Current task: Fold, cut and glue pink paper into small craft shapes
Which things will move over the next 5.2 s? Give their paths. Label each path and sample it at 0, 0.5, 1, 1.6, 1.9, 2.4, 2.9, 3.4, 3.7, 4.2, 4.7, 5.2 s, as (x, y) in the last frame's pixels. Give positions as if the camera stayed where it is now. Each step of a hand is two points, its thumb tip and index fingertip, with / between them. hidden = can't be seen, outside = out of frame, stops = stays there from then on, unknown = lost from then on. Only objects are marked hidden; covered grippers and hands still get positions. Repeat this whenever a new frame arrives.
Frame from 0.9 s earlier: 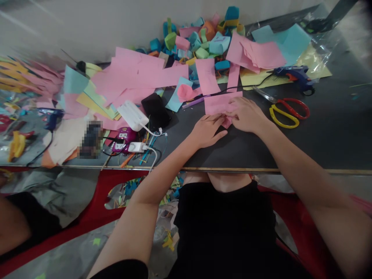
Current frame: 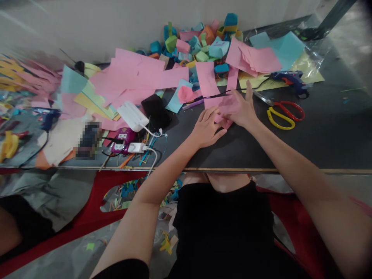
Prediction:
left hand: (227, 129)/(224, 123) (207, 122)/(208, 116) (213, 125)/(212, 121) (216, 125)/(213, 122) (218, 127)/(216, 124) (224, 133)/(222, 127) (227, 134)/(228, 130) (217, 134)/(214, 133) (216, 123)/(217, 122) (222, 124)/(222, 123) (224, 124)/(223, 121) (224, 124)/(228, 124)
right hand: (222, 116)/(227, 91) (220, 116)/(231, 83) (220, 117)/(230, 83) (221, 117)/(228, 82) (220, 121)/(210, 106) (223, 122)/(212, 113) (224, 121)/(218, 122) (223, 121)/(210, 113) (224, 119)/(214, 118) (226, 115)/(223, 109) (226, 119)/(227, 116) (227, 115)/(227, 115)

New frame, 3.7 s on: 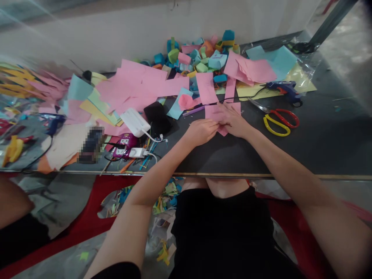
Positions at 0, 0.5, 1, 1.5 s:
left hand: (215, 129)/(216, 129) (221, 130)/(220, 129) (222, 130)/(222, 128) (222, 130)/(226, 131)
right hand: (223, 125)/(213, 124) (224, 122)/(221, 116) (224, 125)/(225, 122) (225, 122)/(225, 122)

